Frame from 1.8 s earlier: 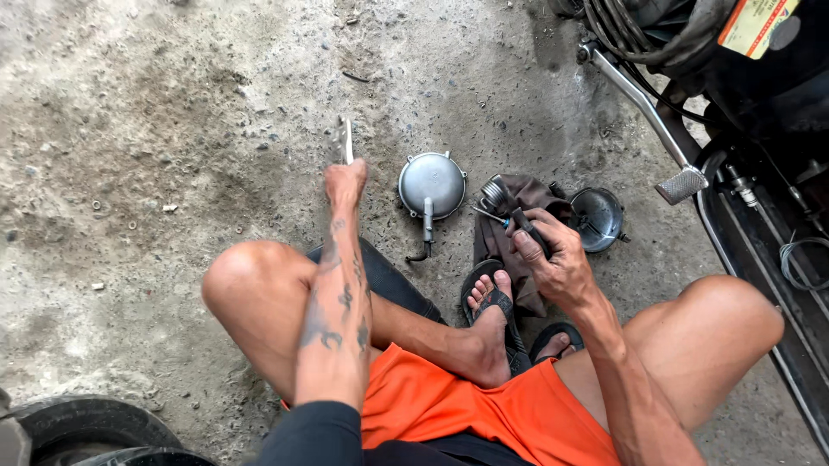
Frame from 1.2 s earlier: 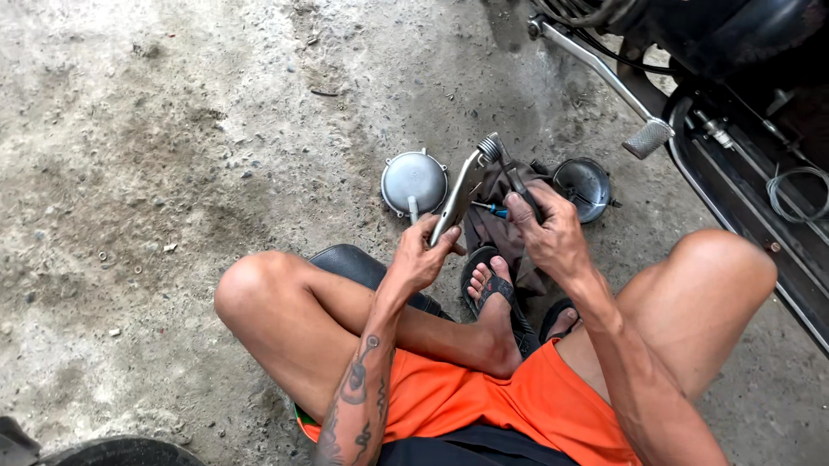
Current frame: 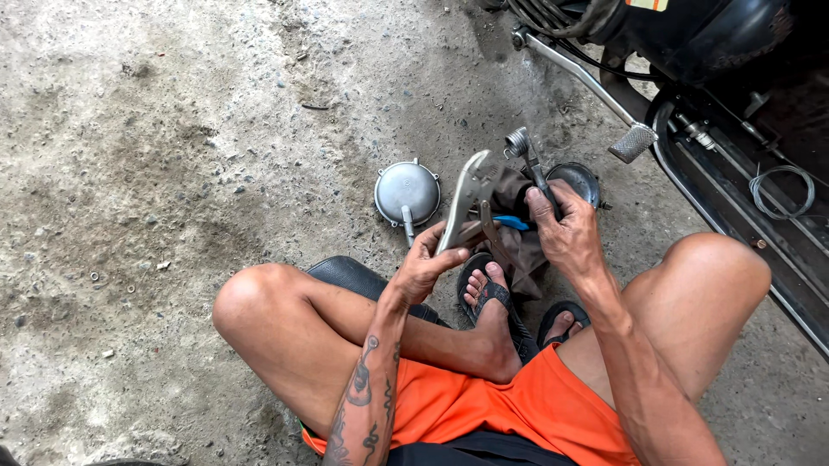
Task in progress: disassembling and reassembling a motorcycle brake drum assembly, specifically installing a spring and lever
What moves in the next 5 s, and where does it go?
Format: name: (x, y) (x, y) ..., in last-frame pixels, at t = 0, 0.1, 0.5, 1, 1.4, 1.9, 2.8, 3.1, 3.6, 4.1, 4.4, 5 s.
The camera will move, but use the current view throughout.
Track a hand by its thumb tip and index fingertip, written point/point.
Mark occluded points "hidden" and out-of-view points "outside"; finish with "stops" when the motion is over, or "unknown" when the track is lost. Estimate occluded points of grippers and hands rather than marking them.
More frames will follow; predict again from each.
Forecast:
silver locking pliers: (466, 205) (453, 197) (439, 193) (427, 191) (440, 195) (450, 207) (459, 211) (462, 217) (460, 217) (455, 225) (446, 232) (443, 242)
black-handled pliers: (540, 181) (544, 182) (538, 181) (527, 187) (529, 180) (528, 177) (525, 188) (523, 189) (525, 191) (523, 202) (521, 213) (517, 223)
metal coil spring: (517, 141) (519, 141) (513, 143) (501, 149) (517, 140) (514, 136) (496, 156) (495, 157) (495, 159) (486, 177) (481, 194) (480, 211)
left hand: (471, 255)/(471, 229) (471, 251)/(473, 227) (435, 266)/(443, 218) (445, 262)/(445, 225) (453, 269)/(449, 233) (462, 283)/(477, 220) (450, 273)/(461, 249) (449, 276)/(457, 258) (442, 270)/(451, 241) (450, 259)/(455, 245) (450, 255)/(429, 259) (441, 255)/(423, 261)
right hand: (531, 189)/(532, 213) (536, 191)/(534, 213) (528, 189)/(530, 210) (514, 194)/(516, 216) (521, 192)/(507, 212) (519, 187)/(511, 210) (517, 195)/(525, 222) (516, 196)/(522, 222) (518, 196)/(520, 223) (513, 209)/(533, 233) (515, 222)/(532, 226) (514, 234)/(513, 215)

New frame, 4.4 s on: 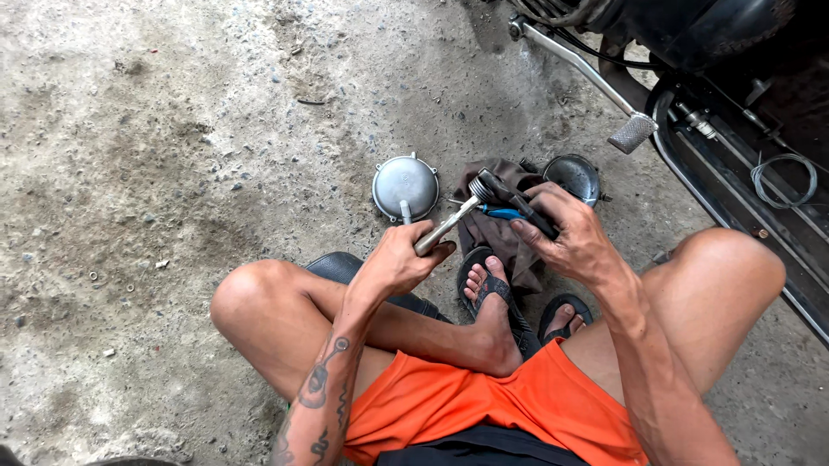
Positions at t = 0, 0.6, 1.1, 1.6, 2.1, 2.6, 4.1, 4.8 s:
silver locking pliers: (444, 227) (442, 236) (436, 234) (440, 232) (453, 242) (451, 247) (447, 256) (431, 233)
black-handled pliers: (521, 206) (517, 216) (514, 217) (523, 226) (545, 246) (551, 254) (504, 232) (497, 236)
metal coil spring: (479, 188) (479, 204) (477, 203) (486, 205) (507, 227) (507, 236) (466, 230) (468, 223)
left hand: (449, 249)/(428, 254) (440, 250)/(422, 256) (429, 246)/(414, 249) (428, 244)/(415, 238) (438, 246)/(425, 242) (433, 245)/(425, 246) (478, 264)/(454, 265) (450, 231)/(424, 223)
right hand: (514, 215)/(531, 219) (514, 227)/(513, 208) (506, 225)/(509, 220) (511, 234)/(517, 238) (542, 261)/(551, 284) (547, 271)/(564, 290) (496, 239)/(503, 230) (495, 251)/(502, 264)

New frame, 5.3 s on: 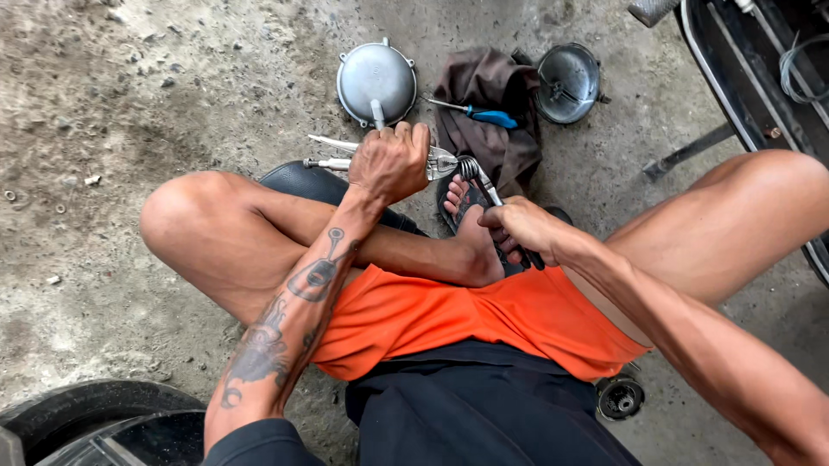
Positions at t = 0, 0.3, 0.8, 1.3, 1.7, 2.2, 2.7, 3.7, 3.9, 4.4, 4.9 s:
silver locking pliers: (389, 158) (390, 169) (435, 169) (400, 144) (392, 151) (410, 156) (448, 152) (465, 160) (467, 142) (460, 184) (446, 184)
black-handled pliers: (499, 207) (501, 232) (487, 150) (493, 124) (481, 166) (471, 162) stops
metal coil spring: (466, 167) (470, 191) (454, 145) (402, 95) (367, 82) (377, 102) (423, 98) (453, 109) (461, 78) (442, 134) (431, 128)
round silver cover with lever arm: (376, 84) (376, 84) (376, 84) (376, 84) (376, 84) (376, 84) (376, 84) (374, 15) (356, 10) (367, 25) (359, 28)
left hand: (417, 144)/(414, 145) (428, 160)/(421, 163) (450, 179)/(430, 173) (435, 112)/(433, 149) (403, 87)/(423, 127) (393, 93)/(411, 121) (397, 85)/(356, 82) outside/(346, 2) outside/(317, 1) outside outside/(326, 1)
right hand: (482, 222)/(495, 226) (482, 250)/(500, 245) (480, 168)/(502, 153) (470, 135)/(473, 128) (479, 177)/(499, 165) (421, 197)/(429, 193) (439, 179)/(448, 188) (450, 188)/(449, 182) (444, 167)/(440, 189) (446, 215)/(441, 193) (436, 216)/(433, 208)

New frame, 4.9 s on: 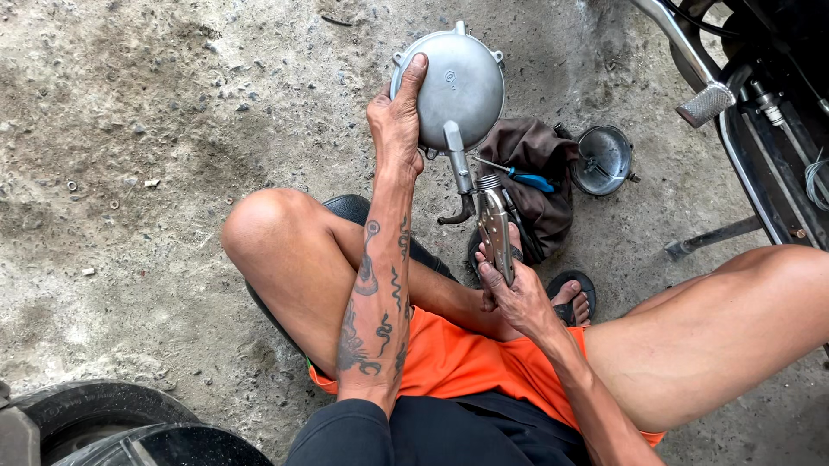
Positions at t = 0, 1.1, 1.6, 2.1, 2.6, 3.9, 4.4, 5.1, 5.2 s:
silver locking pliers: (495, 234) (501, 238) (494, 239) (485, 246) (479, 250) (482, 246) stops
metal coil spring: (488, 183) (476, 185) (477, 190) (471, 196) (468, 202) (472, 193) stops
round silver cover with lever arm: (449, 92) (447, 100) (450, 90) (458, 90) (465, 90) (469, 96) (466, 95) (457, 98) (456, 98)
left hand: (421, 62)/(421, 65) (423, 64)/(423, 83) (413, 58)/(418, 83) (414, 59)/(421, 81) (418, 57)/(430, 77) (427, 57)/(423, 88) (429, 61)/(435, 69) (427, 62)/(426, 72) (426, 62)/(426, 69)
right hand: (483, 263)/(477, 255) (490, 260)/(501, 223) (481, 264)/(480, 250) (471, 268)/(481, 245) (465, 268)/(467, 258) (467, 268)/(473, 259) (471, 269)/(484, 240) (471, 267)/(476, 243) (469, 268)/(477, 242)

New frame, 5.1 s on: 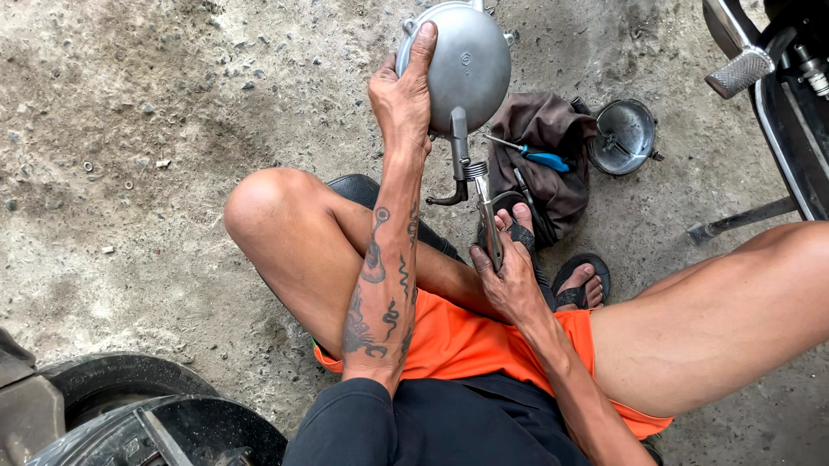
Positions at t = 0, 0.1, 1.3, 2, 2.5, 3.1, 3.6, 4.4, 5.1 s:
silver locking pliers: (488, 224) (488, 224) (536, 189) (507, 217) (485, 228) (483, 227) (482, 227) (487, 226) (513, 218)
metal coil spring: (475, 170) (475, 170) (580, 117) (506, 162) (475, 173) (479, 170) (478, 173) (486, 172) (513, 160)
round silver cover with lever arm: (457, 69) (456, 69) (502, 60) (465, 68) (456, 71) (460, 74) (463, 75) (449, 72) (421, 119)
left hand: (426, 31)/(428, 43) (426, 30)/(429, 39) (433, 24)/(470, 22) (428, 30)/(436, 42) (425, 32)/(432, 49) (430, 33)/(437, 45) (433, 35)/(440, 54) (418, 34)/(427, 52) (392, 95)/(400, 126)
right hand: (477, 250)/(483, 225) (475, 250)/(484, 223) (501, 207)/(487, 206) (485, 245)/(483, 233) (472, 256)/(478, 277) (468, 253)/(471, 258) (466, 254)/(470, 242) (471, 253)/(472, 258) (497, 240)/(496, 227)

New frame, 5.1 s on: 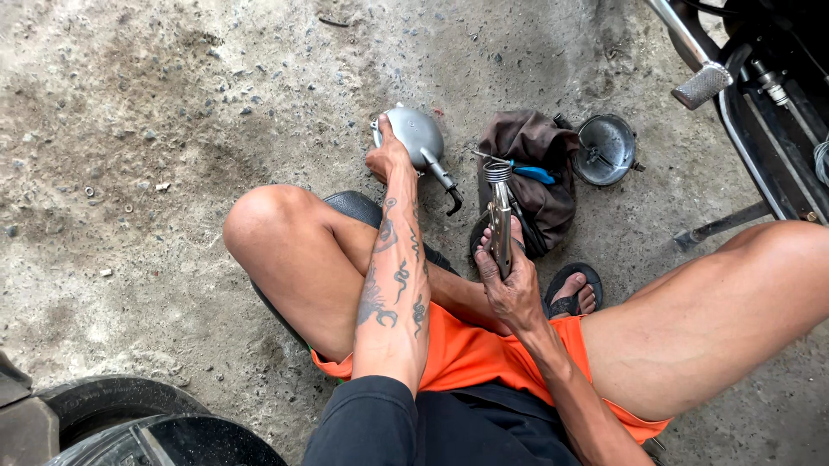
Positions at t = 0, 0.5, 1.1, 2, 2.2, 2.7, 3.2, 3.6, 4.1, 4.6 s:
silver locking pliers: (500, 227) (506, 223) (510, 200) (469, 176) (466, 172) (462, 158) (462, 166) (468, 172) (477, 173) (479, 177)
black-handled pliers: (525, 220) (525, 220) (525, 220) (525, 220) (525, 220) (525, 220) (523, 209) (563, 181) (534, 179) (536, 174)
metal coil spring: (497, 172) (503, 167) (512, 140) (496, 145) (491, 138) (495, 131) (492, 144) (501, 150) (513, 150) (516, 156)
left hand: (382, 116)/(391, 145) (376, 129)/(375, 159) (464, 114)/(471, 131) (496, 194)/(463, 208) (490, 189)/(459, 203) (485, 179)/(445, 195) (480, 181)/(467, 186) (483, 185)/(460, 195) (491, 190)/(466, 193) (492, 194)/(465, 201)
right hand: (485, 248)/(484, 237) (484, 247)/(491, 234) (489, 223)/(493, 228) (520, 207)/(553, 192) (527, 192)/(552, 166) (530, 192)/(553, 185) (517, 219)/(531, 235) (543, 221)/(541, 201) (520, 227)/(520, 192) (546, 207)/(540, 197)

